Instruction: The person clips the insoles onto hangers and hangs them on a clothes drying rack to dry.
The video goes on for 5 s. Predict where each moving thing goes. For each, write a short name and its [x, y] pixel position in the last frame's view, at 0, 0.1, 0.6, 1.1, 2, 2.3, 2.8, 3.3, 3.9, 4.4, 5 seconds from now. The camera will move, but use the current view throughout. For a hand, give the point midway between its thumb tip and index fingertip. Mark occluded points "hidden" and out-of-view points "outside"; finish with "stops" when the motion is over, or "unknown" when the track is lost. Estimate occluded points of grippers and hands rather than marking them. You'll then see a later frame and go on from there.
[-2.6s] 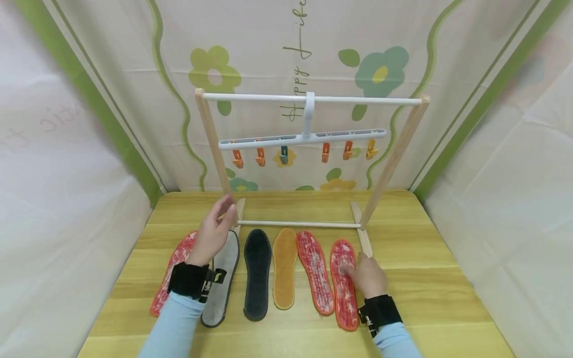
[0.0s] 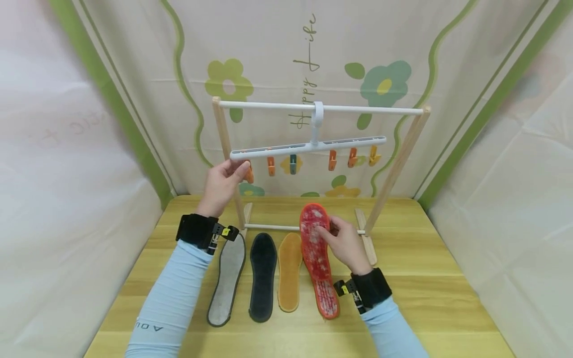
red patterned insole: [315, 244] [311, 240] [281, 226] [269, 223] [262, 217] [261, 216] [259, 216] [259, 210] [257, 204] [259, 202] [268, 201]
white hanger with colored clips: [313, 146] [313, 147] [313, 145] [315, 145] [316, 146] [316, 146] [316, 146] [316, 146] [318, 145] [320, 145] [325, 143]
right hand: [318, 227] [311, 224] [281, 213] [267, 210] [262, 203] [261, 203] [259, 200] [259, 199] [262, 199] [270, 198] [285, 200]

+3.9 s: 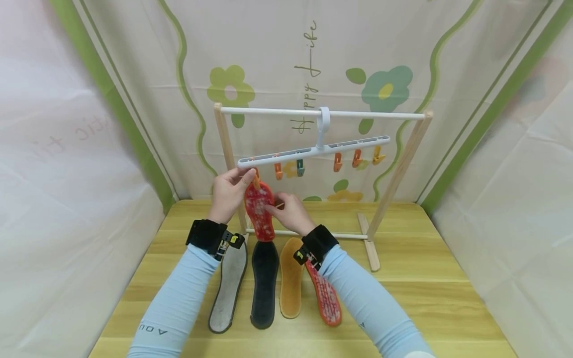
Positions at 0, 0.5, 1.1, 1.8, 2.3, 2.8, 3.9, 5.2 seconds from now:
left hand: [254, 169] [256, 168] [259, 168] [253, 166] [242, 176] [237, 227] [230, 280] [197, 258]
right hand: [264, 204] [272, 204] [288, 205] [301, 209] [325, 229] [350, 250] [353, 275] [336, 234]

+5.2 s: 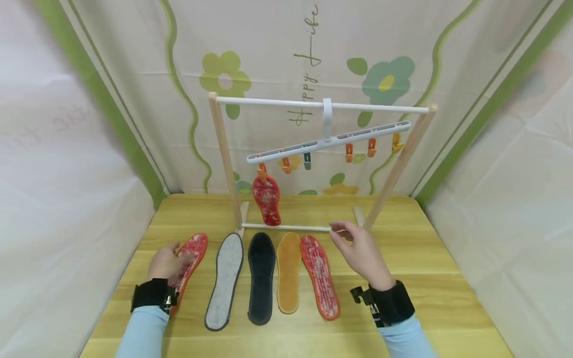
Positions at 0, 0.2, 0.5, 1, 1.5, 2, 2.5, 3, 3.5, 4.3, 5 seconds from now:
red patterned insole: [186, 266] [187, 267] [187, 269] [188, 253] [230, 232] [262, 224] [275, 221] [276, 219] [277, 218] [280, 212] [281, 206]
left hand: [181, 252] [181, 255] [182, 255] [185, 235] [224, 220] [257, 210] [270, 207] [271, 207] [272, 205] [275, 198] [275, 195]
right hand: [330, 231] [323, 213] [306, 191] [291, 177] [285, 164] [279, 158] [275, 162] [274, 162] [277, 160] stops

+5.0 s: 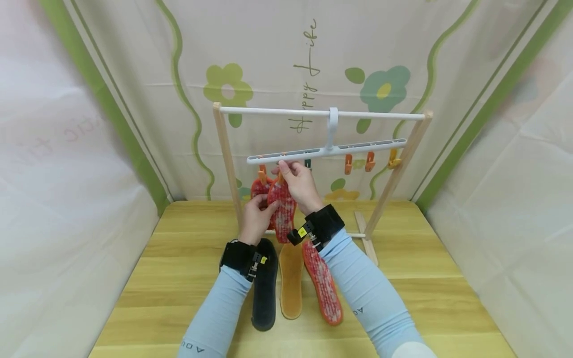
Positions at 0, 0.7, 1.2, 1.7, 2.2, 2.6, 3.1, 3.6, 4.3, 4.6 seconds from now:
red patterned insole: [282, 211] [288, 208] [286, 207] [272, 204] [279, 204] [294, 204] stops
white hanger with colored clips: [329, 150] [331, 149] [327, 148] [316, 149] [322, 147] stops
left hand: [276, 199] [277, 196] [273, 195] [264, 194] [265, 195] [269, 198] [267, 198] [260, 205] [259, 252] [257, 267]
right hand: [278, 162] [281, 164] [277, 165] [267, 165] [278, 175] [296, 191] [312, 207] [327, 234] [331, 259] [326, 265]

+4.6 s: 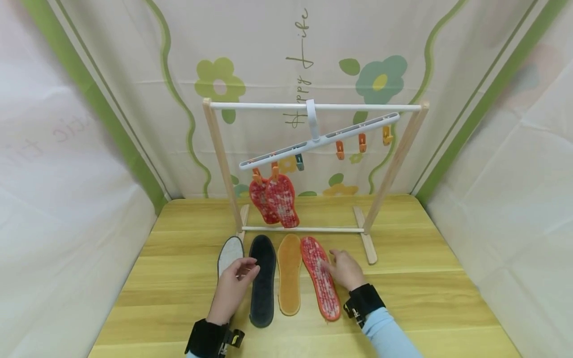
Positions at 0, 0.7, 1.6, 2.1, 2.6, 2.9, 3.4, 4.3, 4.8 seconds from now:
red patterned insole: [321, 278] [321, 276] [338, 278] [338, 258] [336, 247] [333, 243] [327, 234] [302, 215] [300, 210]
white hanger with colored clips: [317, 141] [317, 141] [317, 141] [317, 141] [317, 141] [317, 141] [315, 143] [304, 147] [304, 147]
left hand: [256, 266] [259, 277] [269, 247] [274, 200] [293, 171] [297, 161] [300, 155] [287, 158] [289, 157]
right hand: [326, 259] [318, 260] [339, 259] [339, 246] [336, 237] [333, 232] [327, 224] [303, 205] [302, 201]

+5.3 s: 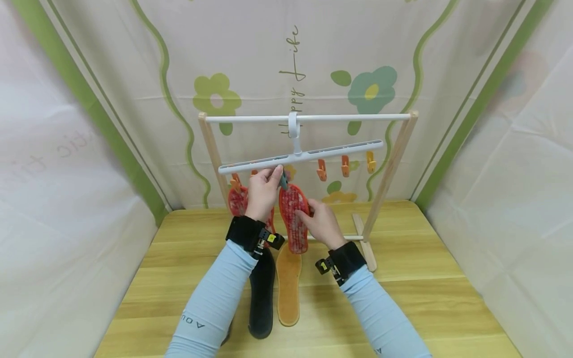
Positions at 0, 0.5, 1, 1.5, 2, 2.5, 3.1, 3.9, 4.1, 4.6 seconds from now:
red patterned insole: [294, 218] [291, 217] [290, 215] [293, 209] [296, 206] [295, 204] stops
left hand: [283, 167] [283, 168] [283, 167] [283, 169] [283, 172] [277, 183] [247, 223] [214, 270] [214, 279] [219, 282]
right hand: [296, 210] [294, 209] [292, 208] [294, 205] [298, 204] [301, 204] [311, 213] [335, 248] [337, 258] [343, 274]

